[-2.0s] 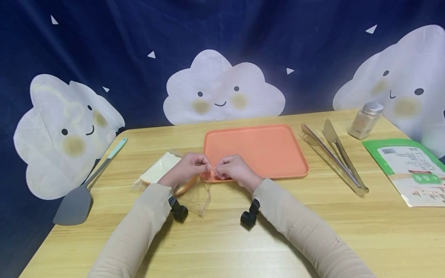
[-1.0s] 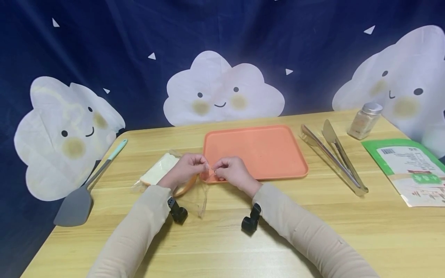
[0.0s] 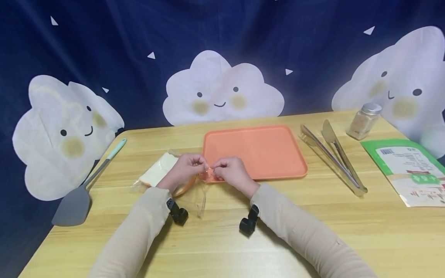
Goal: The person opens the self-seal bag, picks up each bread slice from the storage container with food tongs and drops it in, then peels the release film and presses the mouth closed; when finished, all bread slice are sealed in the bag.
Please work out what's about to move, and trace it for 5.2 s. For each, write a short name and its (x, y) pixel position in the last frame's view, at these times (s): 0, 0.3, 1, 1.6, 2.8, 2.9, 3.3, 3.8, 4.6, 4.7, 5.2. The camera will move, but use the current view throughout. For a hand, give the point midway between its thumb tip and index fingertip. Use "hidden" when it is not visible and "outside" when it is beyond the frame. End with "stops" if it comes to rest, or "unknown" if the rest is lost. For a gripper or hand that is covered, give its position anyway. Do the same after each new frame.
left hand: (206, 169) (205, 168) (198, 164) (199, 164) (199, 165) stops
right hand: (212, 171) (212, 170) (208, 161) (202, 165) (205, 166) (205, 166) (204, 167) (205, 168) (205, 170) stops

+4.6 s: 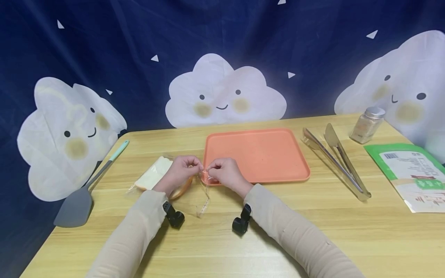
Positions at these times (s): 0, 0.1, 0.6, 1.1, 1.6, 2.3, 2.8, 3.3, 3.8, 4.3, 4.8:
clear self-seal bag with bread slices: (169, 178) (169, 178) (169, 178) (169, 178) (169, 178) (169, 178) (172, 176) (172, 171) (174, 167) (172, 162) (168, 159)
thin clear release film strip: hidden hidden hidden hidden hidden (204, 188) (202, 175) (207, 162) (209, 158) (211, 149) (215, 145)
left hand: (201, 169) (201, 169) (201, 170) (200, 169) (199, 168) (198, 164) (188, 155) (182, 147) (179, 141) (176, 132) (165, 121)
right hand: (207, 172) (207, 173) (207, 175) (207, 173) (205, 166) (210, 169) (215, 168) (220, 166) (224, 162) (227, 155) (231, 151)

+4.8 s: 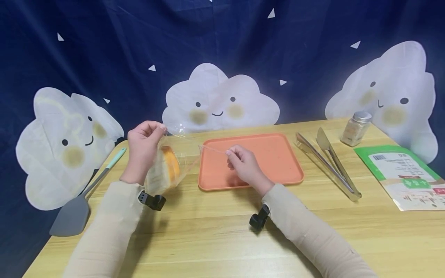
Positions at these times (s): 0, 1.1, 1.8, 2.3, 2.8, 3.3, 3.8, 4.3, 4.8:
clear self-seal bag with bread slices: (165, 164) (162, 158) (156, 157) (151, 158) (153, 158) (154, 158) (155, 158) (161, 157) (176, 157)
thin clear release film strip: (211, 149) (230, 140) (246, 140) (252, 168) (271, 206) (270, 196) stops
left hand: (162, 127) (136, 114) (125, 114) (117, 117) (120, 117) (121, 117) (124, 115) (130, 111) (143, 107)
right hand: (226, 155) (249, 147) (268, 145) (271, 159) (293, 196) (294, 175) (287, 165) (263, 156) (233, 144)

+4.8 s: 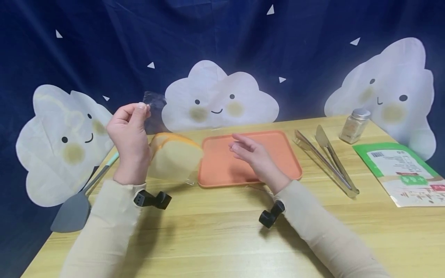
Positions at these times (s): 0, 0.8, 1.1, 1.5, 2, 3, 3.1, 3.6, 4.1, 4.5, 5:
clear self-seal bag with bread slices: (175, 154) (206, 157) (214, 162) (225, 162) (231, 161) (236, 164) (236, 164) (236, 164) (236, 164) stops
left hand: (142, 105) (166, 115) (183, 123) (200, 127) (199, 130) (192, 132) (192, 133) stops
right hand: (232, 141) (235, 137) (233, 136) (237, 129) (250, 129) (270, 126) (270, 126) (269, 125) (270, 125) (272, 126) (277, 124)

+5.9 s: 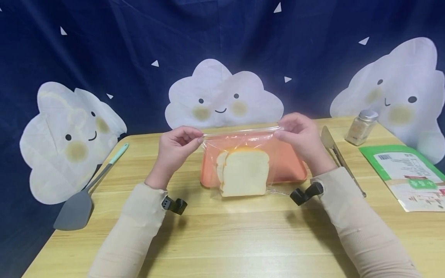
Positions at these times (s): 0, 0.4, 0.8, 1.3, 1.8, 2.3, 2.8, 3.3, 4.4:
clear self-seal bag with bread slices: (243, 168) (245, 169) (247, 171) (245, 172) (241, 171) (236, 171) (234, 171) (202, 163) (175, 172)
left hand: (201, 138) (206, 138) (212, 138) (209, 141) (200, 142) (194, 143) (189, 142) (150, 137) (150, 139)
right hand: (277, 128) (245, 121) (218, 142) (234, 148) (251, 145) (264, 141) (263, 132) (232, 129) (201, 141)

